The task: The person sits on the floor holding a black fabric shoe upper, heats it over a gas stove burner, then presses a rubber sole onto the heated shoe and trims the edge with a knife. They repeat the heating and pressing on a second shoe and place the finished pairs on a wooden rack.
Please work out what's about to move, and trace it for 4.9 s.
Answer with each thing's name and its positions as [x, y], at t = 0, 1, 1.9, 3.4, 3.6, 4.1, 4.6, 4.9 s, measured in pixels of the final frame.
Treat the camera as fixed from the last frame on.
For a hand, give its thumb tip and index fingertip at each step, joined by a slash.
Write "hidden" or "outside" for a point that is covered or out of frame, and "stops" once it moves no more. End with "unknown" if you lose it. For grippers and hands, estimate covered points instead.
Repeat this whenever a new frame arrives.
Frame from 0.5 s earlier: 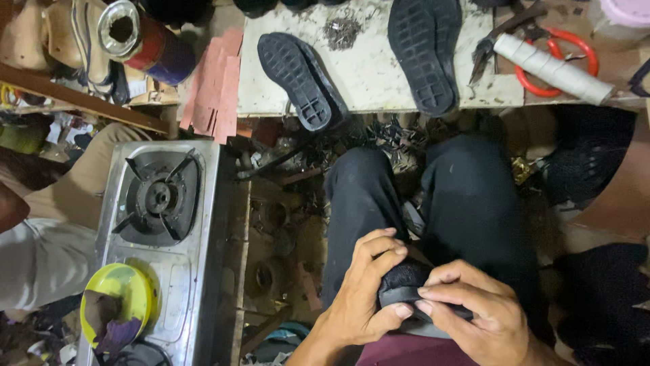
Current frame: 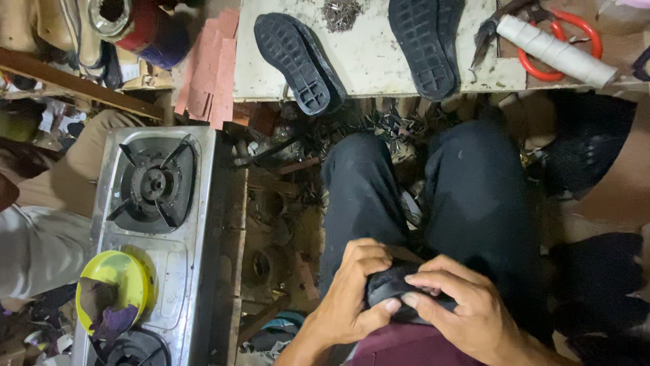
black shoe with rubber sole: [401, 288] [392, 298] [431, 296] [440, 318] [430, 312] [429, 311] [437, 320] [434, 305]
left hand: [396, 302]/[387, 264] [378, 321]/[367, 296] [418, 329]/[423, 264] [422, 340]/[431, 292] [422, 333]/[431, 284] [424, 333]/[428, 285] [423, 345]/[429, 297] [416, 327]/[421, 280]
right hand: [410, 300]/[410, 280] [419, 319]/[416, 309] [446, 315]/[453, 294] [460, 327]/[462, 308] [447, 332]/[449, 306] [435, 325]/[445, 309] [451, 336]/[451, 310] [463, 300]/[455, 276]

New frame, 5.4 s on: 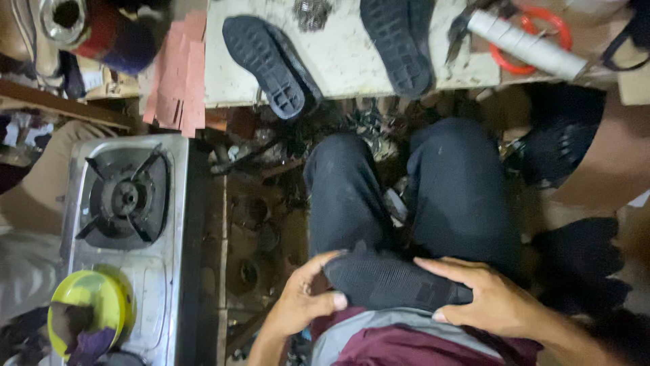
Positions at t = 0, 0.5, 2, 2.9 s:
black shoe with rubber sole: [396, 282] [381, 295] [388, 305] [403, 277]
white cylindrical roll: [526, 45] [526, 45] [526, 45] [524, 79]
left hand: [347, 298]/[343, 250] [356, 330]/[358, 286] [314, 330]/[332, 282] [395, 195]/[402, 185]
right hand: [436, 318]/[415, 255] [418, 317]/[403, 280] [450, 299]/[439, 275] [508, 82]/[515, 51]

